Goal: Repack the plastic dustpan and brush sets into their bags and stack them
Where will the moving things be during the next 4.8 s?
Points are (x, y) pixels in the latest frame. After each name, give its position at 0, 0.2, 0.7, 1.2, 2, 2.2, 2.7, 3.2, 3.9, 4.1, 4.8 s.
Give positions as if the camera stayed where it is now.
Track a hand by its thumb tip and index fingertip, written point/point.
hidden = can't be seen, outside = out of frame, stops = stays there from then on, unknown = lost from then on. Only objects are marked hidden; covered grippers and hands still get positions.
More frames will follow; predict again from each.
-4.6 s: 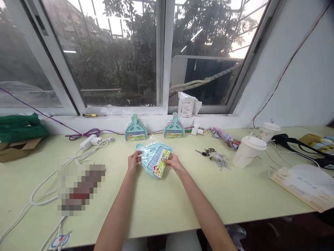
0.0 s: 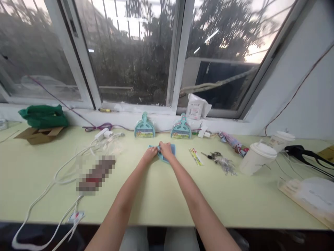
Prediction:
light blue plastic dustpan: (168, 151) (166, 148) (169, 148) (151, 142) (156, 146) (158, 145) (161, 148) (167, 146) (163, 154) (165, 153) (161, 151)
small blue hand brush: (163, 152) (162, 150) (163, 151) (152, 142) (156, 146) (157, 144) (160, 146) (166, 145) (162, 153) (164, 152) (160, 150)
colorful paper label: (196, 157) (196, 157) (196, 157) (179, 150) (181, 146) (162, 148) (165, 150) (171, 148) (169, 153) (170, 151) (165, 150)
clear plastic bag: (112, 146) (112, 146) (112, 146) (112, 146) (112, 146) (112, 146) (112, 146) (120, 148) (131, 149) stops
left hand: (157, 151)/(159, 153) (156, 150)/(158, 152) (161, 148)/(159, 144) (148, 143)/(147, 142) (155, 147)/(152, 143) (157, 148)/(155, 144) (163, 154)/(160, 145) (135, 152)/(135, 151) (141, 153)/(142, 154) (138, 152)/(140, 152) (140, 151)/(142, 147)
right hand: (161, 149)/(159, 145) (160, 148)/(159, 145) (166, 146)/(165, 142) (178, 153)/(174, 152) (178, 146)/(178, 144) (160, 152)/(161, 147) (166, 152)/(168, 149) (171, 151)/(173, 148) (170, 155)/(170, 152) (171, 155)/(172, 151) (167, 152)/(168, 148)

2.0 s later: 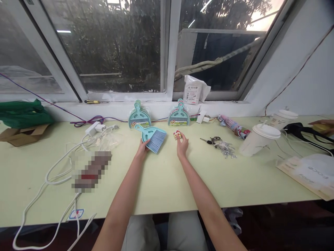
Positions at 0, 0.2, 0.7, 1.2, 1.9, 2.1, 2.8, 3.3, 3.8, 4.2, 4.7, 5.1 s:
light blue plastic dustpan: (152, 137) (154, 136) (158, 139) (164, 137) (160, 145) (162, 143) (157, 142) (155, 144) (155, 139) (158, 135) (160, 134) (163, 132)
small blue hand brush: (152, 137) (153, 135) (157, 137) (163, 135) (159, 144) (161, 143) (156, 141) (154, 144) (154, 137) (156, 134) (159, 133) (162, 131)
colorful paper label: (178, 135) (159, 140) (162, 141) (168, 138) (166, 144) (167, 142) (162, 141) (159, 143) (159, 141) (161, 139) (163, 137) (166, 136)
clear plastic bag: (109, 138) (109, 138) (109, 138) (114, 143) (126, 142) (126, 143) (128, 143) (133, 139) (135, 135) (150, 130) (154, 131) (164, 132)
left hand: (150, 138)/(147, 135) (154, 140)/(151, 136) (160, 145)/(156, 136) (130, 145)/(130, 144) (137, 146)/(138, 147) (133, 145)/(135, 145) (136, 144)/(137, 139) (142, 143)/(144, 141) (138, 136)/(125, 136) (151, 140)/(146, 134) (156, 140)/(153, 136) (162, 144)/(162, 139)
right hand: (175, 136)/(175, 133) (157, 144)/(157, 138) (163, 143)/(165, 139) (168, 141)/(170, 138) (167, 146)/(167, 142) (169, 145)/(169, 141) (164, 143)/(165, 139) (162, 145)/(163, 141) (160, 144)/(162, 140) (162, 142)/(163, 139) (164, 141)/(166, 138) (166, 139)/(168, 135)

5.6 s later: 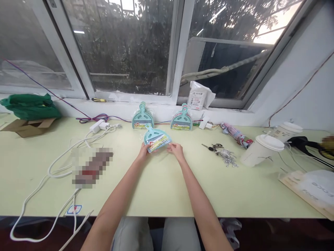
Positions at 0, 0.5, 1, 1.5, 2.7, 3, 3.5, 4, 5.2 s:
light blue plastic dustpan: (156, 139) (157, 143) (162, 142) (169, 137) (142, 121) stops
small blue hand brush: (155, 138) (156, 142) (161, 141) (169, 135) (142, 121) stops
colorful paper label: (158, 143) (158, 147) (163, 148) (168, 143) (142, 127) stops
clear plastic bag: (156, 140) (157, 145) (162, 144) (169, 138) (142, 121) stops
left hand: (152, 145)/(150, 139) (151, 147)/(152, 143) (157, 146)/(152, 139) (159, 153)/(163, 145) (134, 127)/(131, 121) (134, 126)/(131, 123) (135, 127)/(131, 124) (136, 125)/(129, 122) (136, 125)/(130, 120)
right hand: (168, 144)/(167, 143) (169, 145)/(168, 145) (173, 146)/(173, 140) (177, 145)/(178, 140) (151, 126)/(153, 118) (150, 126)/(153, 118) (150, 125)/(155, 120) (149, 122)/(157, 118) (191, 129)/(190, 128)

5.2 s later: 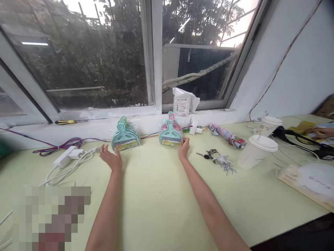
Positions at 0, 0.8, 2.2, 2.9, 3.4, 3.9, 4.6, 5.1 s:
light blue plastic dustpan: (171, 135) (151, 161) (162, 162) (150, 168) (161, 180) (161, 181) (138, 169) (149, 170)
small blue hand brush: (171, 135) (150, 159) (160, 161) (148, 167) (161, 177) (163, 176) (177, 166) (171, 169)
colorful paper label: (171, 142) (154, 168) (166, 165) (196, 156) stops
clear plastic bag: (171, 136) (151, 163) (62, 200) stops
left hand: (119, 149)/(111, 144) (149, 171)/(146, 165) (127, 165)/(132, 163) (136, 166)/(137, 164) (152, 172)/(157, 168) (154, 170)/(158, 163) (119, 166)/(118, 166) (137, 172)/(137, 174)
right hand: (183, 141)/(183, 139) (162, 168)/(162, 173) (170, 167)/(172, 163) (180, 158)/(178, 164) (167, 166)/(166, 169) (165, 164)/(166, 166) (173, 159)/(177, 156) (166, 163)/(167, 160)

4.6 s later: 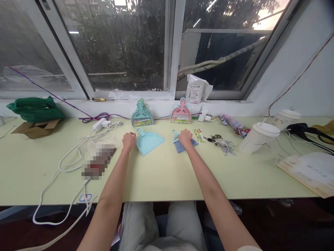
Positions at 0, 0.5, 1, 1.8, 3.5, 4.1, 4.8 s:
light blue plastic dustpan: (149, 141) (157, 142) (176, 142) (171, 143) (153, 134) (161, 136) (167, 136)
small blue hand brush: (180, 142) (175, 144) (172, 144) (167, 145) (153, 134) (160, 135) (166, 135)
colorful paper label: (199, 135) (199, 135) (199, 135) (199, 135) (180, 137) (163, 140) (171, 139)
left hand: (135, 134)/(134, 135) (148, 140)/(148, 143) (158, 139)/(161, 134) (157, 137)/(157, 132) (148, 136)/(147, 132) (161, 141)/(158, 135) (130, 138)/(128, 133)
right hand: (178, 136)/(182, 134) (171, 138)/(173, 136) (171, 139)/(171, 137) (163, 139)/(165, 138) (178, 139)/(177, 138) (162, 144)/(164, 136) (174, 140)/(177, 137)

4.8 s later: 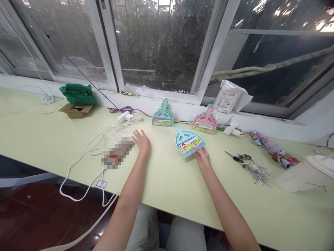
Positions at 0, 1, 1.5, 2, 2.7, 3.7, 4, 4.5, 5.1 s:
light blue plastic dustpan: (188, 142) (185, 145) (184, 146) (187, 140) (190, 137) (193, 138) (194, 137) (195, 139) (185, 140)
small blue hand brush: (187, 141) (184, 145) (183, 145) (186, 138) (190, 136) (193, 137) (193, 136) (195, 137) (184, 139)
clear plastic bag: (124, 138) (159, 138) (171, 133) (185, 130) (189, 134) (193, 136) (195, 137) (198, 140) (189, 142)
left hand: (150, 135)/(148, 130) (163, 144)/(163, 142) (174, 142)/(179, 138) unknown
right hand: (195, 148)/(198, 145) (194, 149)/(197, 144) (192, 148)/(194, 145) (194, 146)/(196, 143) (193, 146)/(197, 143) (195, 145)/(198, 143) (194, 145)/(198, 143) (203, 144)/(204, 143) (195, 143)/(193, 141)

